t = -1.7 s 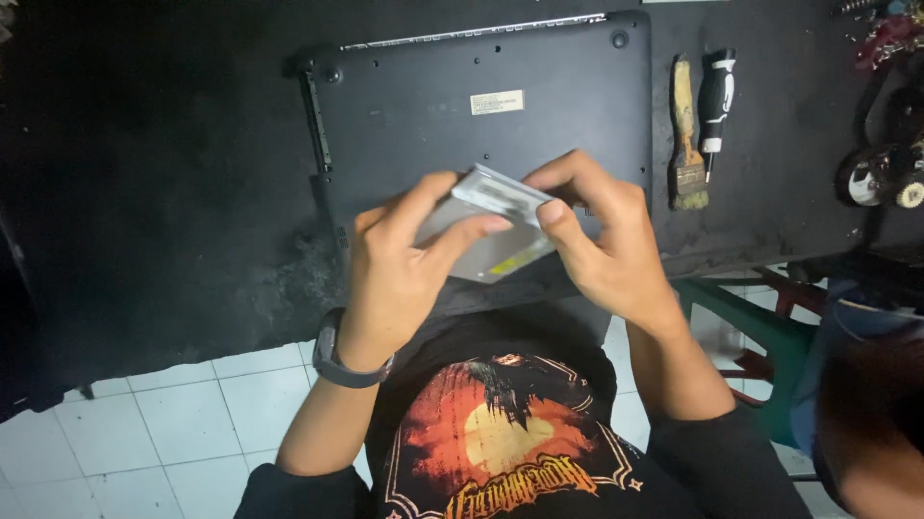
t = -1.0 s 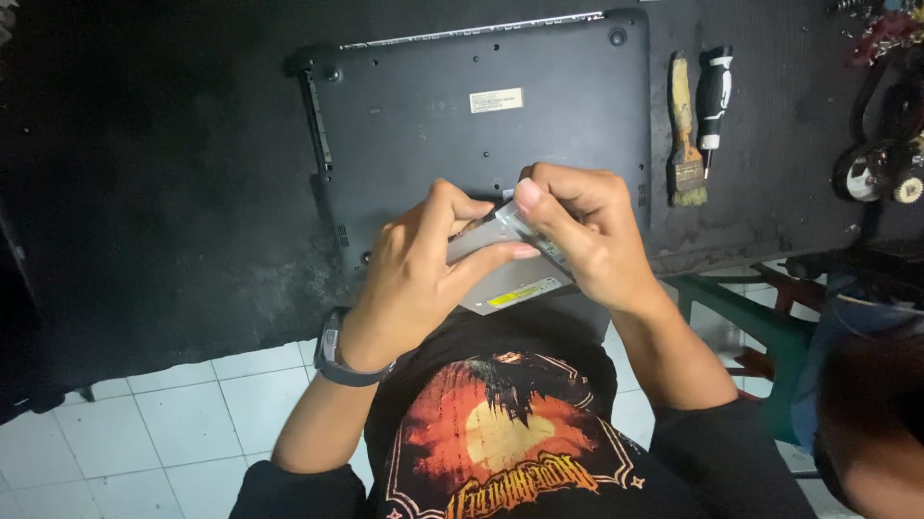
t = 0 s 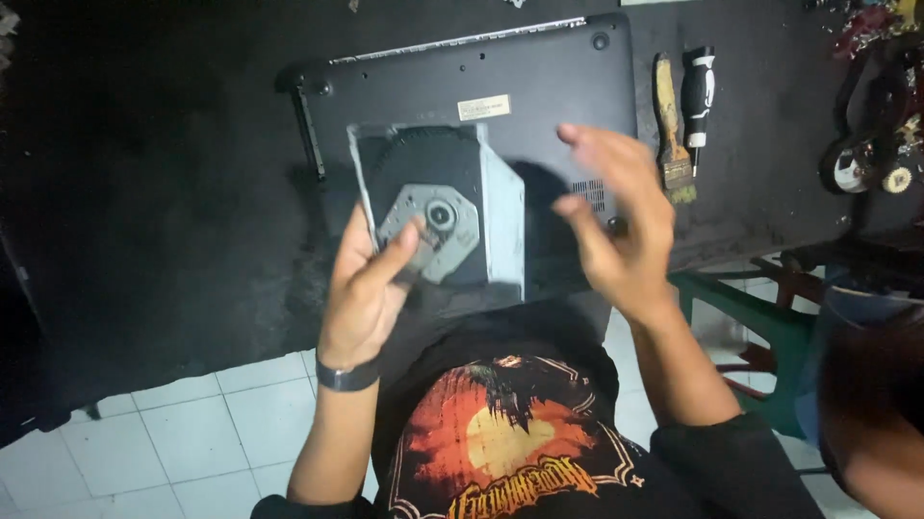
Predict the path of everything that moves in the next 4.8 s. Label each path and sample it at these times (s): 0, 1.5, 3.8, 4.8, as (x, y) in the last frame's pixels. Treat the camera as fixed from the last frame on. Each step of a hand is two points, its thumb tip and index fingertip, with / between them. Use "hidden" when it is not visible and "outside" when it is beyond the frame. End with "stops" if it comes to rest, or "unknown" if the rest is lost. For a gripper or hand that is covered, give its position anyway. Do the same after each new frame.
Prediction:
slim laptop optical drive: (437, 211) (457, 125) (429, 155) (445, 150)
gray metal drive cover plate: hidden outside outside (613, 58)
left hand: (412, 235)/(406, 194) (460, 149)/(411, 90) (432, 195)/(388, 164) (375, 175)/(388, 141)
right hand: (559, 194)/(572, 145) (493, 156)/(521, 124) outside (678, 55)/(680, 4)

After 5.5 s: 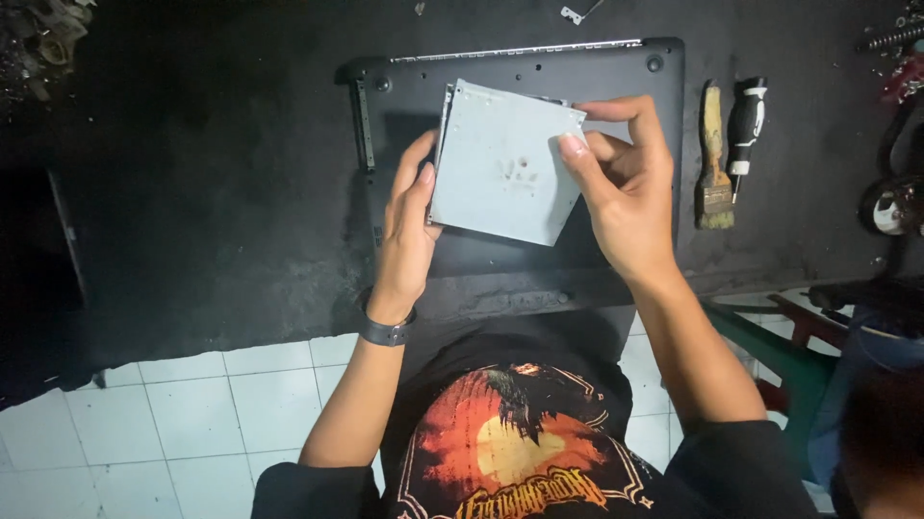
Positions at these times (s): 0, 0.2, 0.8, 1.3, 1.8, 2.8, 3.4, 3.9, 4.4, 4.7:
slim laptop optical drive: (449, 98) (449, 99) (508, 96) (510, 95) (504, 91) (526, 114) stops
gray metal drive cover plate: (505, 163) (503, 165) (508, 165) (511, 165) (505, 158) (546, 146) (535, 159) stops
left hand: (426, 174)/(439, 135) (429, 176)/(439, 136) (441, 177)/(440, 135) (453, 178)/(445, 136) (449, 177)/(441, 135) (474, 161)/(474, 135) (454, 165)/(460, 130) (453, 165)/(465, 124) (466, 169)/(471, 127) (474, 172)/(467, 131)
right hand: (567, 136)/(581, 126) (564, 134)/(577, 125) (555, 130)/(572, 123) (564, 128)/(580, 125) (553, 123)/(571, 100) (602, 138)/(616, 115) (607, 150)/(610, 131) (602, 142)/(604, 122) (600, 140)/(607, 116) (597, 139)/(633, 116)

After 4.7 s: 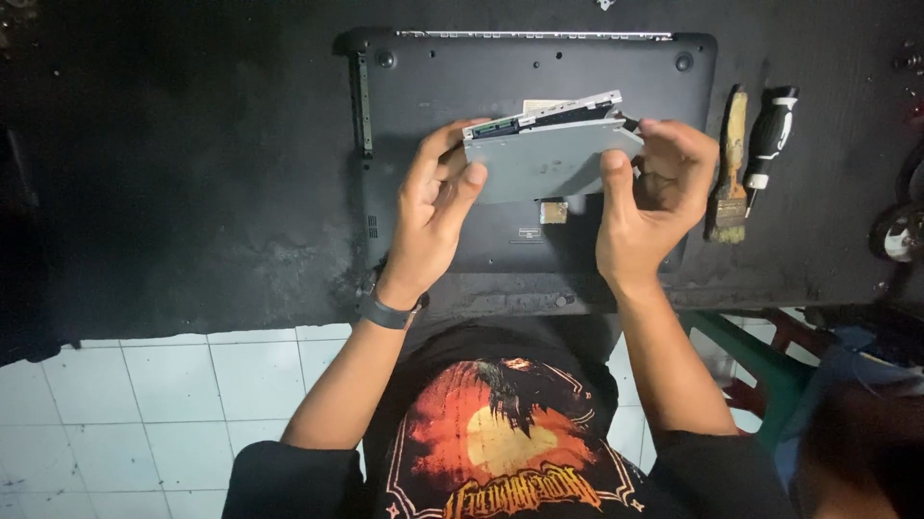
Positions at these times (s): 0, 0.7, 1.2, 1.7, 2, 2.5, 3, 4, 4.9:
slim laptop optical drive: (541, 117) (530, 122) (526, 152) (554, 181) (553, 189) (558, 200) (565, 182) (505, 143) (479, 208)
gray metal drive cover plate: (546, 163) (536, 164) (541, 174) (556, 191) (556, 199) (559, 208) (566, 192) (524, 145) (606, 174)
left hand: (480, 170)/(476, 124) (474, 169)/(471, 128) (490, 184)/(474, 140) (554, 197)/(559, 174) (555, 204)/(558, 177) (568, 210)/(568, 192) (552, 210)/(565, 176) (435, 125)/(488, 83) (448, 264)/(472, 91)
right hand: (616, 146)/(659, 124) (612, 147)/(618, 132) (603, 160)/(609, 139) (601, 169)/(629, 151) (589, 179)/(626, 180) (608, 196)/(614, 172) (591, 180)/(638, 160) (495, 239)/(572, 105) (683, 226)/(609, 173)

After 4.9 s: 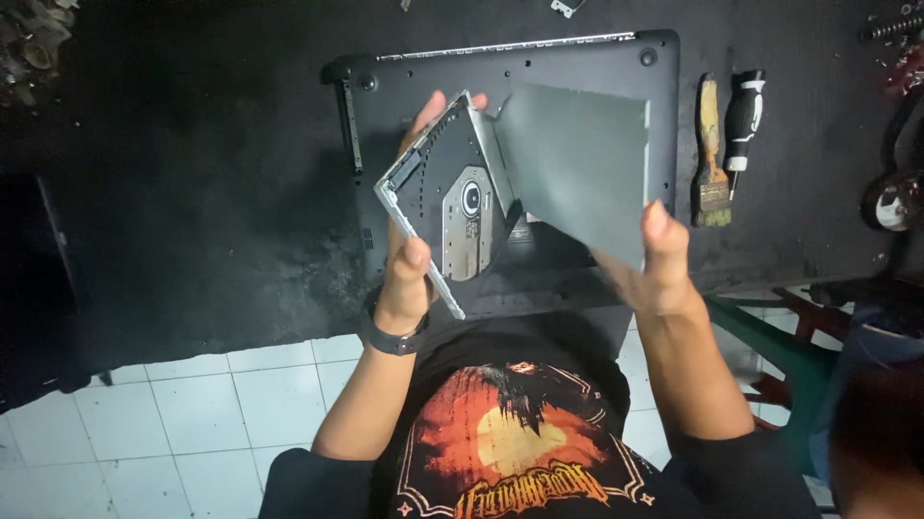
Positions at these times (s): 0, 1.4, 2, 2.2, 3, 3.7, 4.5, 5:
slim laptop optical drive: (448, 202) (462, 197) (468, 218) (471, 214) (512, 229) (511, 231) (501, 218) (489, 172)
gray metal drive cover plate: (577, 166) (536, 136) (522, 176) (521, 219) (525, 231) (526, 230) (520, 219) (519, 184)
left hand: (417, 251)/(436, 99) (451, 245)/(439, 104) (473, 305)/(452, 148) (498, 311)/(440, 138) (532, 336)/(496, 156) (523, 338)/(497, 159) (512, 318)/(489, 149) (488, 268)/(513, 211)
right hand: (652, 207)/(583, 166) (556, 216)/(536, 150) (511, 274)/(538, 143) (520, 315)/(526, 183) (522, 326)/(530, 197) (523, 332)/(527, 202) (514, 318)/(523, 198) (498, 280)/(530, 163)

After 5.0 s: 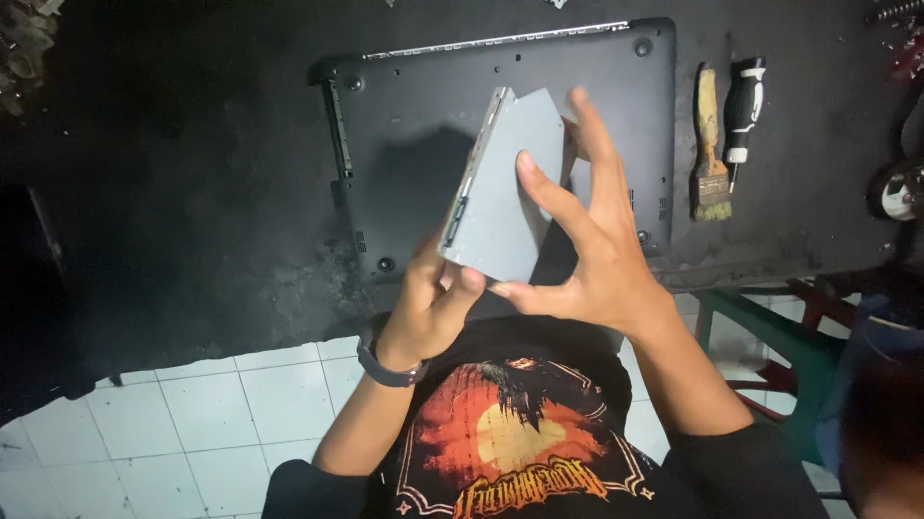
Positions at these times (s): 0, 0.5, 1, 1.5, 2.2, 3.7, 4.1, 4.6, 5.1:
slim laptop optical drive: (476, 176) (478, 174) (525, 156) (523, 157) (513, 158) (579, 176) (583, 170) (612, 144) (566, 168)
gray metal drive cover plate: (508, 187) (493, 173) (528, 155) (524, 156) (491, 154) (593, 156) (594, 157) (627, 149) (568, 194)
left hand: (477, 275)/(503, 214) (436, 212)/(424, 152) (458, 154)/(471, 145) (460, 152)/(470, 144) (442, 118)/(460, 103) (601, 208)/(576, 119) (604, 213)/(578, 133) (607, 219)/(597, 144) (517, 204)/(535, 182)
right hand: (489, 285)/(518, 167) (560, 186)/(563, 161) (604, 130)/(584, 128) (598, 129)/(571, 127) (575, 162)/(546, 148) (578, 142)/(567, 169) (583, 146)/(578, 176) (584, 151)/(578, 161) (655, 192)/(664, 130)

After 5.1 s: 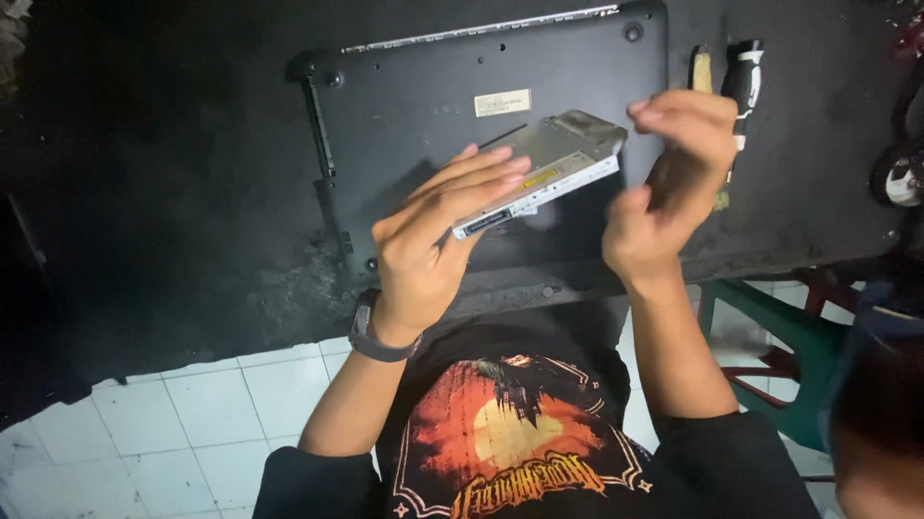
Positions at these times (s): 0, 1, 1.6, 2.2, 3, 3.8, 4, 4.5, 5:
slim laptop optical drive: (546, 166) (525, 191) (532, 183) (534, 220) (525, 225) (482, 197) (508, 215) (532, 254) (518, 254)
gray metal drive cover plate: (549, 193) (529, 208) (535, 196) (534, 232) (525, 235) (488, 211) (501, 227) (533, 263) (516, 264)
left hand: (497, 205)/(514, 182) (500, 217)/(512, 190) (505, 213)/(510, 181) (496, 243)/(496, 217) (518, 237)/(518, 211) (426, 197)/(427, 181) (460, 213)/(413, 136) (508, 259)/(509, 237) (507, 257)/(515, 237)
right hand: (638, 190)/(649, 123) (521, 193)/(547, 180) (533, 202)/(556, 147) (564, 225)/(573, 206) (539, 266)/(552, 177) (541, 220)/(557, 179) (516, 223)/(519, 209) (555, 239)/(567, 223) (532, 250)/(532, 249)

